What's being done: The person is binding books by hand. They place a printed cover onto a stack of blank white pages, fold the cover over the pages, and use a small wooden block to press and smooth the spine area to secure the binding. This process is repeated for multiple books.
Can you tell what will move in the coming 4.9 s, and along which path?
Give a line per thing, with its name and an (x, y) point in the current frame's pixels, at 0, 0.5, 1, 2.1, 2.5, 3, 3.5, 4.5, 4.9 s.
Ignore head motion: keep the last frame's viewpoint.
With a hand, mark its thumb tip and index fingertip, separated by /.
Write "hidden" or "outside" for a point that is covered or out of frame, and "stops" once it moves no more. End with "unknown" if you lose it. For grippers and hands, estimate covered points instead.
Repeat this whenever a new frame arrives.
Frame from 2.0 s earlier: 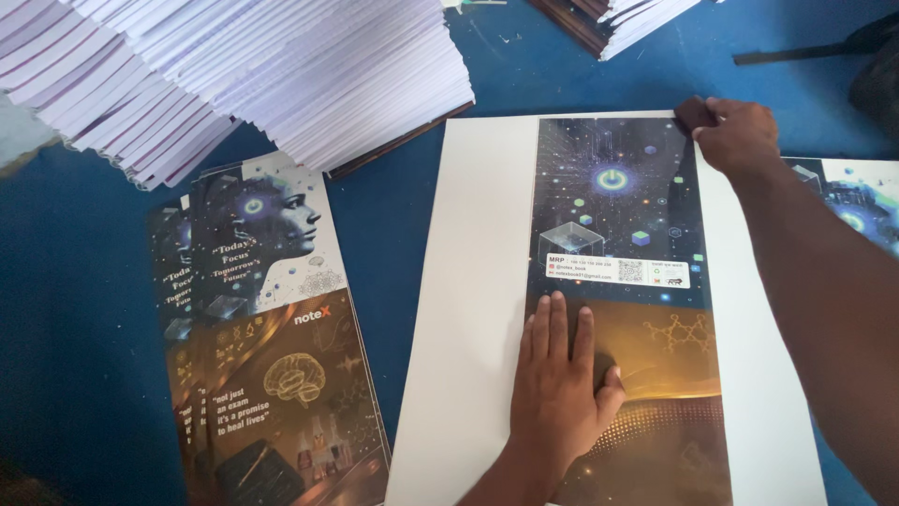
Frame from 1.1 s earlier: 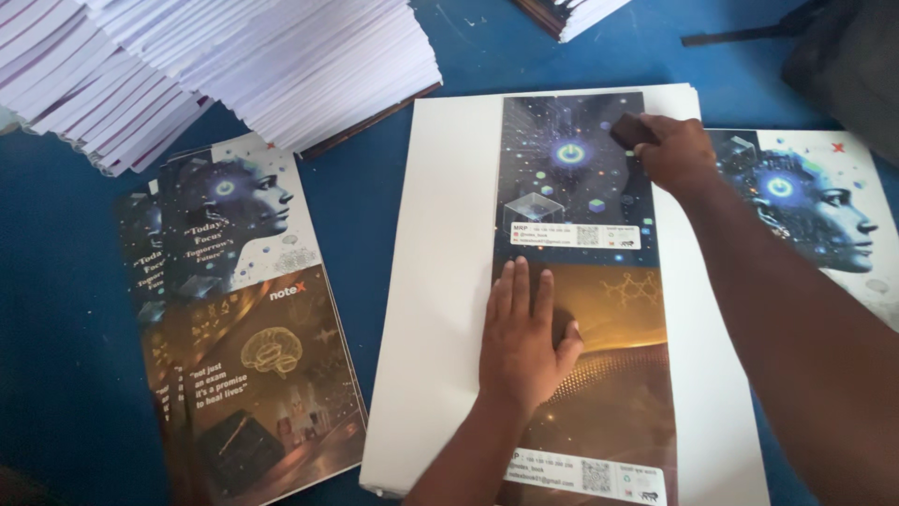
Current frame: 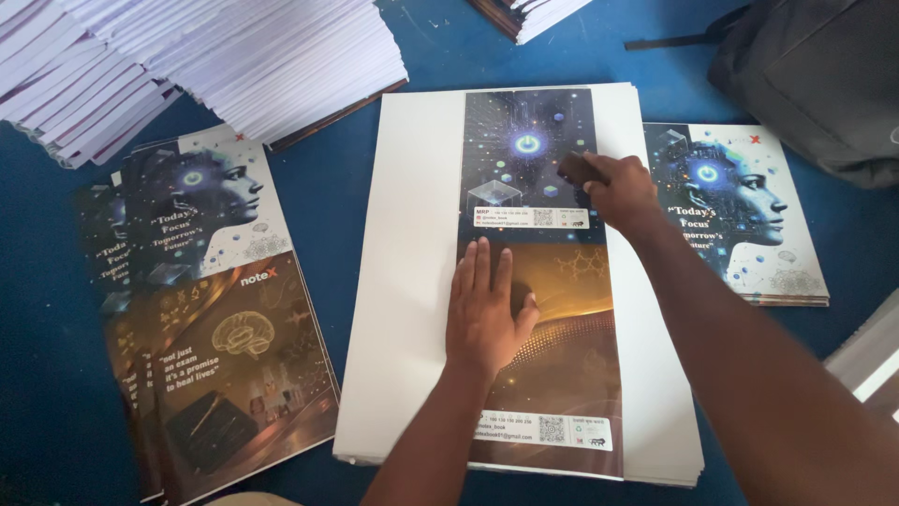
small brown wooden block: (579, 170) (583, 197) (580, 229) (581, 285) (576, 313) (577, 363) (586, 393) (609, 455) (617, 466)
right hand: (587, 187)/(585, 154) (591, 214)/(590, 179) (589, 246)/(583, 211) (588, 302)/(580, 264) (596, 331)/(577, 294) (600, 375)/(568, 347) (609, 400)/(573, 374) (628, 449)/(589, 438) (629, 466)/(596, 455)

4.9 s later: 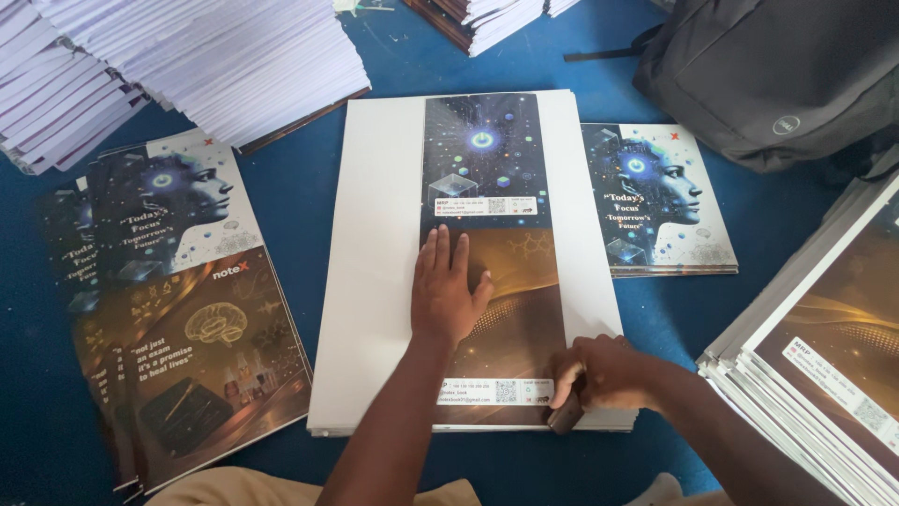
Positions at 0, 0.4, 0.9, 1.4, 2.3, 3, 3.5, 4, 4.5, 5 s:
small brown wooden block: (567, 413) (574, 347) (646, 306) stops
left hand: (485, 274)/(462, 235) (485, 273)/(461, 234) (485, 272)/(461, 234) (485, 272)/(463, 232) (482, 273)/(459, 234) (483, 275)/(458, 234) (485, 277)/(468, 237) (499, 284)/(474, 258) (562, 253)/(502, 236) (555, 250)/(506, 226)
right hand: (577, 412)/(549, 406) (589, 359)/(568, 341) (644, 288)/(643, 272) (659, 294)/(666, 267) (559, 286)/(573, 256) (546, 290)/(565, 261) (548, 290)/(548, 266) (548, 289)/(546, 268) (562, 285)/(549, 264) (564, 293)/(547, 261)

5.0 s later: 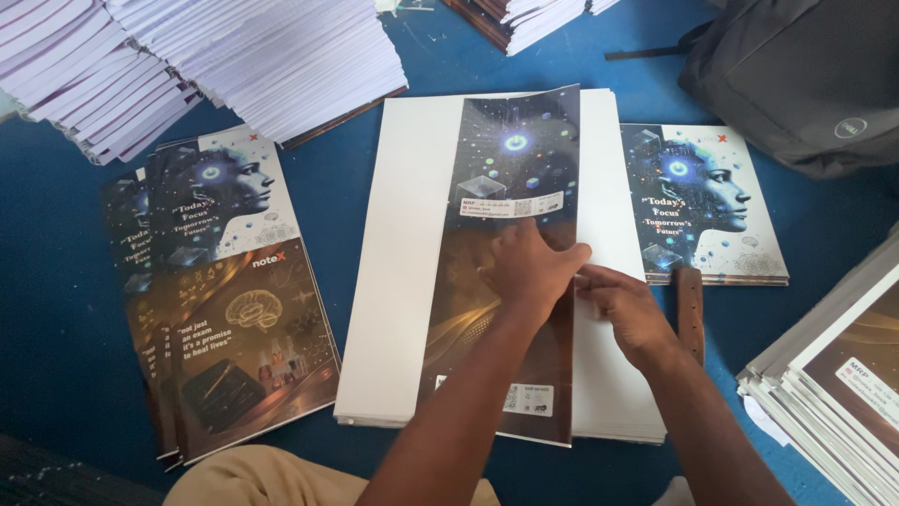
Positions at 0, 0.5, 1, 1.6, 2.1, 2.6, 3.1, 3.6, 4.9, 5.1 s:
printed blue and brown cover sheet: (508, 253) (496, 246) (471, 228) (428, 244) (406, 255) (383, 288) (340, 307) (275, 312) (220, 265) (217, 265)
left hand: (584, 253)/(535, 226) (553, 215)/(519, 192) (500, 183)/(474, 161) (396, 173)/(398, 184) (366, 233)/(349, 204) (339, 284)/(322, 258) (293, 316)/(274, 292) (232, 325)/(213, 297) (159, 269)/(157, 261) (156, 279)/(144, 265)

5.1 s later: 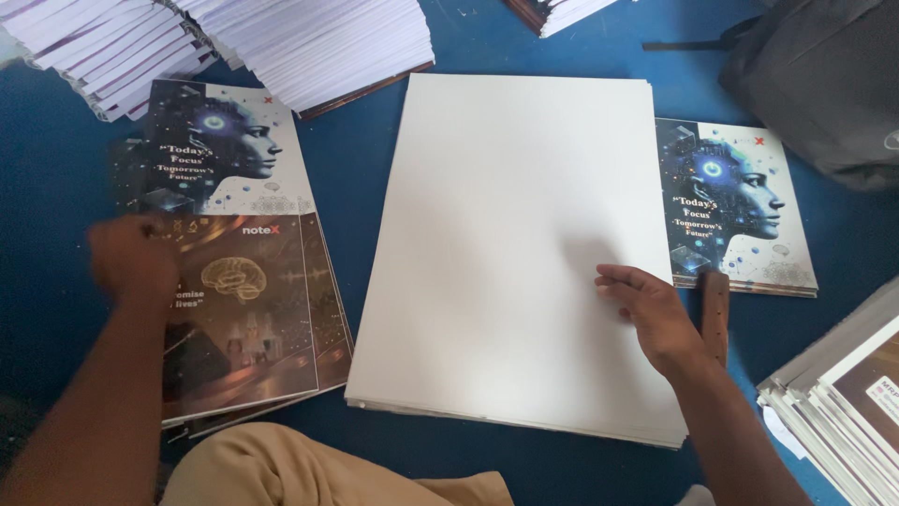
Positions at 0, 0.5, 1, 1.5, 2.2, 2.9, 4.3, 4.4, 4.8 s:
printed blue and brown cover sheet: (232, 239) (251, 242) stops
printed blue and brown cover sheet: (524, 246) (524, 246) (524, 246) (524, 246) (524, 246) (524, 246) (544, 246) (545, 246) (556, 249)
left hand: (166, 251)/(155, 236) (153, 241)/(168, 247) (252, 241)/(264, 252) (333, 235)/(333, 240) (401, 268)/(391, 247) (418, 280)/(401, 252) (423, 281)/(395, 249) (425, 282)/(395, 250) (435, 284)/(410, 251)
right hand: (605, 287)/(598, 273) (606, 284)/(597, 274) (604, 287)/(595, 276) (603, 288)/(594, 277) (596, 298)/(597, 278) (603, 303)/(683, 275) (681, 280)/(705, 265) (687, 278)/(710, 260) (702, 284)/(724, 265)

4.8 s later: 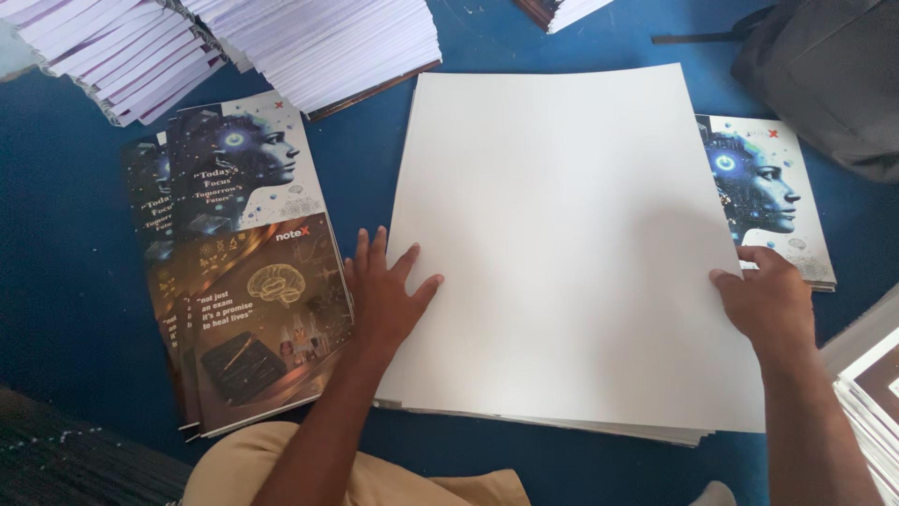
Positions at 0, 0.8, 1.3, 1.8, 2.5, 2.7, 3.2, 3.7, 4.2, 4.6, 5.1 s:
printed blue and brown cover sheet: (562, 243) (602, 246) (610, 245) (601, 244) (589, 248) (587, 247) (603, 245) (586, 240) (564, 239) (553, 237) (545, 236)
left hand: (439, 281)/(415, 248) (468, 285)/(446, 251) (472, 287)/(450, 252) (473, 287)/(450, 253) (453, 276)/(453, 253) (452, 275)/(452, 254) (451, 277)/(450, 253) (449, 270)/(446, 256) (447, 269)/(450, 256) (449, 266)/(452, 254) (454, 268)/(458, 255)
right hand: (715, 277)/(739, 257) (761, 284)/(794, 259) (780, 275)/(804, 253) (723, 244)/(732, 241) (659, 273)/(643, 225) (641, 271)/(628, 229) (616, 271)/(642, 221) (581, 273)/(641, 222) (548, 281)/(610, 218) (529, 280)/(585, 220) (520, 281)/(569, 223)

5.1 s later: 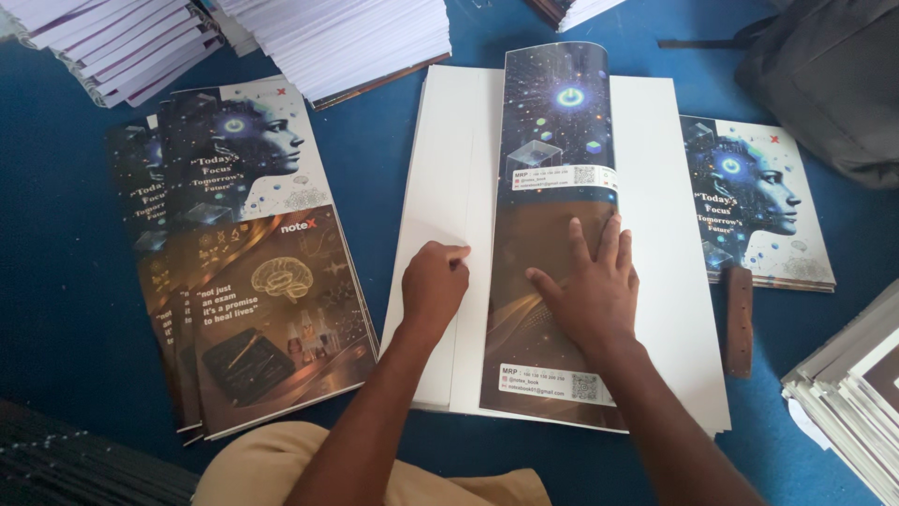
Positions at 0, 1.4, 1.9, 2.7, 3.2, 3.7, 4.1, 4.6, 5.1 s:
printed blue and brown cover sheet: (555, 232) (541, 233) stops
left hand: (463, 264)/(466, 251) (490, 277)/(458, 245) (485, 277)/(458, 239) (481, 277)/(458, 243) (482, 277)/(457, 239) (479, 277)/(458, 241) (479, 279)/(466, 240) (504, 259)/(495, 247) (524, 246)/(506, 215)
right hand: (530, 276)/(576, 220) (567, 240)/(595, 201) (562, 241)/(591, 200) (559, 242)/(589, 203) (558, 242)/(588, 203) (557, 247)/(586, 206) (554, 248)/(583, 209) (552, 249)/(577, 213) (554, 252)/(575, 220)

